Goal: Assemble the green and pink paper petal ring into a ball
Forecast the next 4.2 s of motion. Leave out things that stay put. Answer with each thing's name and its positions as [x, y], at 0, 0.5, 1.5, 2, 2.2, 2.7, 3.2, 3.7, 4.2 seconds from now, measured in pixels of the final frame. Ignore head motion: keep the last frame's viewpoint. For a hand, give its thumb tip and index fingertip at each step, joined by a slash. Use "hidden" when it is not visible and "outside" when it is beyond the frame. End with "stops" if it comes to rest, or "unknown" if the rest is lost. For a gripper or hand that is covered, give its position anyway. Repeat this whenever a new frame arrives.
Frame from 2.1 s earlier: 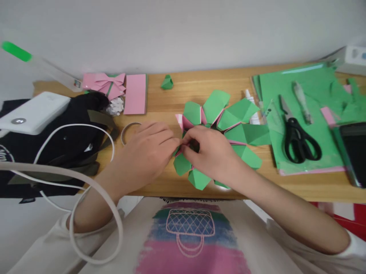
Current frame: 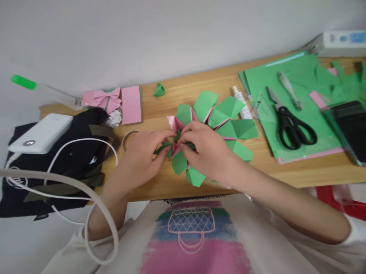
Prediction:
green and pink paper petal ring: [205, 139] [206, 139] [216, 138] [220, 134] [219, 135] [222, 137] [221, 141] [221, 139] [223, 123]
left hand: [168, 145]/[177, 137] [174, 149]/[183, 139] [177, 166]/[198, 163] [200, 157]/[202, 160] [206, 160]/[205, 167] [215, 165]/[212, 168] [229, 178]/[222, 181] [217, 166]/[212, 169] [211, 139]/[204, 151]
right hand: [184, 143]/[178, 150] [208, 169]/[194, 171] [220, 196]/[208, 192] [234, 194]/[223, 193] [233, 190]/[224, 192] [230, 183]/[231, 190] [231, 182]/[236, 189] [230, 182]/[230, 189] [228, 179]/[222, 181]

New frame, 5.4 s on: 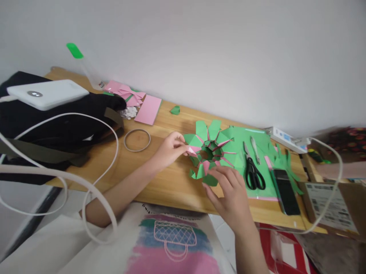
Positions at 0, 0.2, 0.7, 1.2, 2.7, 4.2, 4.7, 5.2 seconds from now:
green and pink paper petal ring: [210, 152] [210, 151] [212, 150] [212, 150] [214, 155] [205, 145] stops
left hand: [191, 146]/[183, 144] [193, 150]/[186, 149] [198, 157]/[194, 156] [195, 159]/[195, 159] [200, 167]/[204, 164] [199, 168]/[199, 170] [200, 169]/[203, 170] [201, 169]/[203, 170]
right hand: [207, 182]/[205, 173] [204, 174]/[202, 167] [202, 172]/[200, 166] [202, 172]/[201, 165] [225, 183]/[232, 176] [202, 175]/[198, 176] stops

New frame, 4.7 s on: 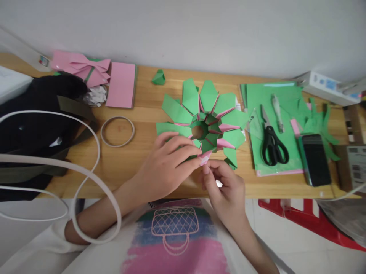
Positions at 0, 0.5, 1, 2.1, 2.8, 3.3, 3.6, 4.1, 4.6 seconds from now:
left hand: [199, 162]/[202, 163] [200, 161]/[203, 162] [200, 165]/[203, 165] [82, 89]/[89, 95] [205, 156]/[209, 161] [209, 156]/[205, 164] [202, 159]/[213, 158] [195, 161]/[204, 159] [200, 163]/[202, 153]
right hand: [204, 169]/[200, 169] [205, 169]/[201, 169] [204, 168]/[200, 170] [203, 170]/[199, 168] [204, 169]/[200, 172] [208, 170]/[205, 173] [212, 168]/[208, 173] stops

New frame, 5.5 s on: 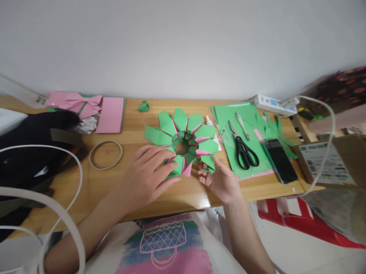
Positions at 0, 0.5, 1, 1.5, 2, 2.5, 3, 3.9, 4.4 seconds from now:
green and pink paper petal ring: [183, 142] [182, 143] [176, 144] stops
left hand: [178, 175]/[176, 168] [175, 173]/[176, 169] [192, 174]/[192, 175] [193, 175]/[190, 180] [189, 172]/[188, 174] [166, 169]/[168, 169] [176, 166]/[178, 164] [182, 170]/[182, 170] [183, 171]/[182, 171]
right hand: [211, 155]/[204, 158] [209, 155]/[201, 156] [201, 159]/[192, 156] [197, 159]/[193, 167] [194, 163]/[193, 162] [196, 162]/[194, 163] [195, 163]/[194, 166] [198, 162]/[193, 161] [197, 163]/[193, 165]

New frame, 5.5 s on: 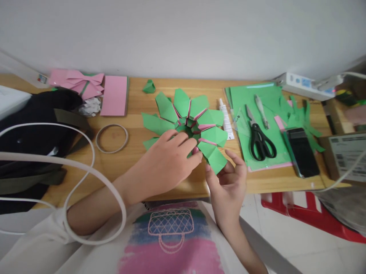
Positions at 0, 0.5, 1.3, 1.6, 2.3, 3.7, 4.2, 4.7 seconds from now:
left hand: [193, 159]/[193, 159] [195, 159]/[194, 158] [197, 158]/[197, 156] [197, 157]/[197, 155] [198, 161]/[199, 151] [198, 163]/[199, 157] [201, 162]/[200, 155] [202, 157]/[201, 153]
right hand: [205, 166]/[225, 151] [211, 164]/[225, 151] [210, 164]/[214, 152] [210, 164]/[215, 151] [212, 163]/[216, 150] [211, 165]/[215, 150] [208, 165]/[214, 151] [206, 165]/[211, 152]

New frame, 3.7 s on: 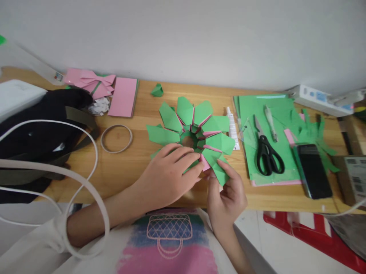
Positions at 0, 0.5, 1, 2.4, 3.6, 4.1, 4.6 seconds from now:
left hand: [199, 173]/[202, 166] [203, 173]/[203, 165] [205, 167]/[204, 163] [207, 167]/[203, 158] [205, 167]/[200, 159] [204, 187]/[205, 159] [205, 183]/[205, 160]
right hand: [213, 175]/[219, 161] [211, 175]/[218, 162] [208, 176]/[214, 163] [209, 178]/[213, 166] [209, 162]/[209, 164] [209, 163]/[211, 158] [208, 160]/[211, 162]

